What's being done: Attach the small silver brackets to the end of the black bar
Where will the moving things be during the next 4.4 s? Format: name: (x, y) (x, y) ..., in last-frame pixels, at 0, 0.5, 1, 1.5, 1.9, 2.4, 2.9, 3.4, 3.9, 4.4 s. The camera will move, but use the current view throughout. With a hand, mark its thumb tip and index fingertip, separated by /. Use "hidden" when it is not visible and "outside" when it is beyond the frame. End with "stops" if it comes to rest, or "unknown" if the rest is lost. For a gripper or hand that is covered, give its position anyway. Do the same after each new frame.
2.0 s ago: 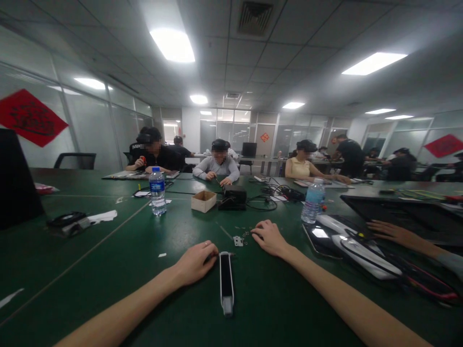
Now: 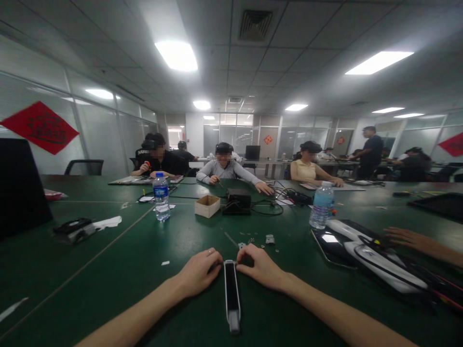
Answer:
left hand: (219, 268)/(222, 269) (221, 267)/(223, 268) (222, 267)/(224, 268) (221, 265)/(223, 265) (221, 266)/(223, 266) (221, 266)/(223, 267) (220, 264)/(222, 261) (230, 272)/(232, 268) (217, 269)/(220, 264) (218, 270)/(221, 266)
right hand: (238, 268)/(238, 264) (238, 267)/(237, 267) (243, 260)/(240, 256) (258, 242)/(254, 237) (255, 242)/(253, 244) (257, 244)/(259, 245) (257, 242)/(257, 245) (234, 263)/(234, 270) (245, 256)/(243, 260) (243, 263)/(242, 267)

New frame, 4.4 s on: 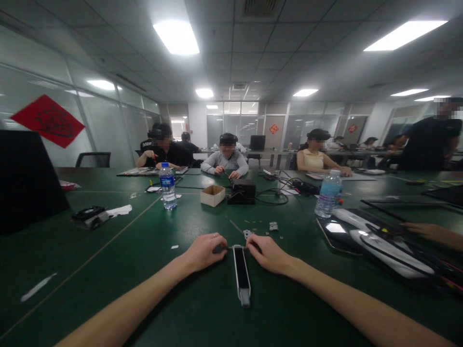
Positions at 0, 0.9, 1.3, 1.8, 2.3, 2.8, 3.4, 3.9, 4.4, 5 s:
black bar with silver frame: (241, 274) (241, 274) (250, 276) (253, 274) (253, 274) (254, 279) (255, 278) (260, 278) stops
left hand: (223, 252)/(226, 248) (227, 251)/(228, 251) (227, 257)/(231, 259) (228, 258)/(229, 262) (230, 259)/(228, 255) (230, 262)/(231, 260) (230, 267)/(231, 265) (231, 266)/(235, 272) (232, 268)/(235, 272) (234, 263)/(231, 263)

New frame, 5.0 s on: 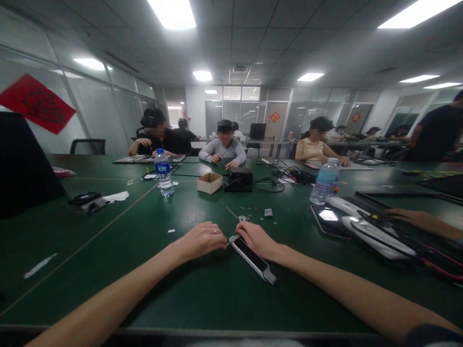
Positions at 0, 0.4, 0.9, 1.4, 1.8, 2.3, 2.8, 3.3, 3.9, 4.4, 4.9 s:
black bar with silver frame: (252, 257) (246, 255) (241, 255) (237, 253) (238, 256) (237, 254) (237, 254) (236, 254) (231, 254) stops
left hand: (227, 245)/(224, 246) (224, 239)/(226, 239) (227, 236)/(229, 236) (225, 233)/(226, 226) (233, 240)/(235, 237) (220, 234)/(223, 233) (222, 235)/(224, 234) (225, 235)/(226, 234) (224, 233)/(224, 231) (224, 234)/(223, 232) (222, 236)/(222, 232)
right hand: (238, 230)/(237, 235) (241, 226)/(239, 232) (240, 227)/(237, 232) (242, 223)/(238, 225) (237, 239)/(236, 237) (245, 227)/(241, 226) (244, 235)/(239, 231) (243, 232)/(237, 231) (240, 235)/(236, 232) stops

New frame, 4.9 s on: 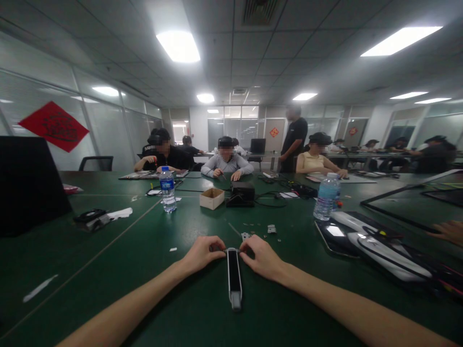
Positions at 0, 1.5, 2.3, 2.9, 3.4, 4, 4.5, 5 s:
left hand: (225, 255)/(225, 251) (227, 255)/(228, 253) (228, 254)/(228, 252) (226, 256)/(227, 253) (225, 254)/(228, 253) (224, 257)/(229, 254) (225, 258)/(229, 254) (235, 257)/(235, 254)
right hand: (242, 254)/(241, 253) (242, 254)/(240, 253) (241, 254)/(239, 252) (243, 245)/(240, 244) (263, 226)/(258, 224) (260, 231)/(258, 233) (258, 235)/(260, 234) (238, 252)/(236, 258)

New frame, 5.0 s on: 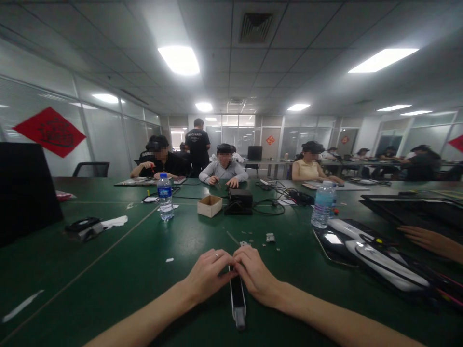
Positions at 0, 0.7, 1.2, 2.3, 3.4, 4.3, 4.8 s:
left hand: (234, 268)/(234, 265) (229, 267)/(234, 266) (218, 265)/(222, 263) (222, 264)/(224, 266) (222, 264)/(226, 263) (225, 261)/(226, 268) (225, 262)/(228, 263)
right hand: (237, 263)/(235, 269) (238, 268)/(233, 270) (247, 259)/(245, 261) (246, 263)/(245, 265) stops

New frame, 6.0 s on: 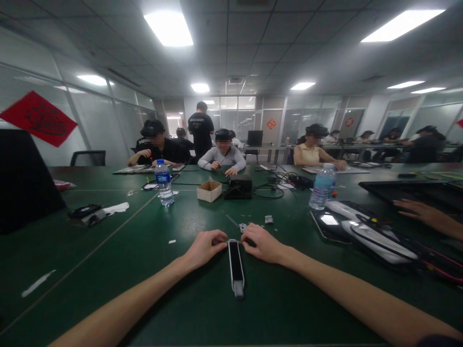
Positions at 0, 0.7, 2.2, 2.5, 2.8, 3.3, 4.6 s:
left hand: (227, 246)/(229, 240) (224, 246)/(226, 245) (226, 244)/(227, 236) (233, 249)/(235, 245) (226, 247)/(228, 244) (218, 249)/(220, 245) (224, 247)/(226, 239)
right hand: (244, 244)/(243, 246) (261, 218)/(259, 218) (247, 229)/(245, 232) (235, 243)/(234, 249) (240, 238)/(238, 242) (244, 238)/(243, 242) (243, 241)/(242, 246)

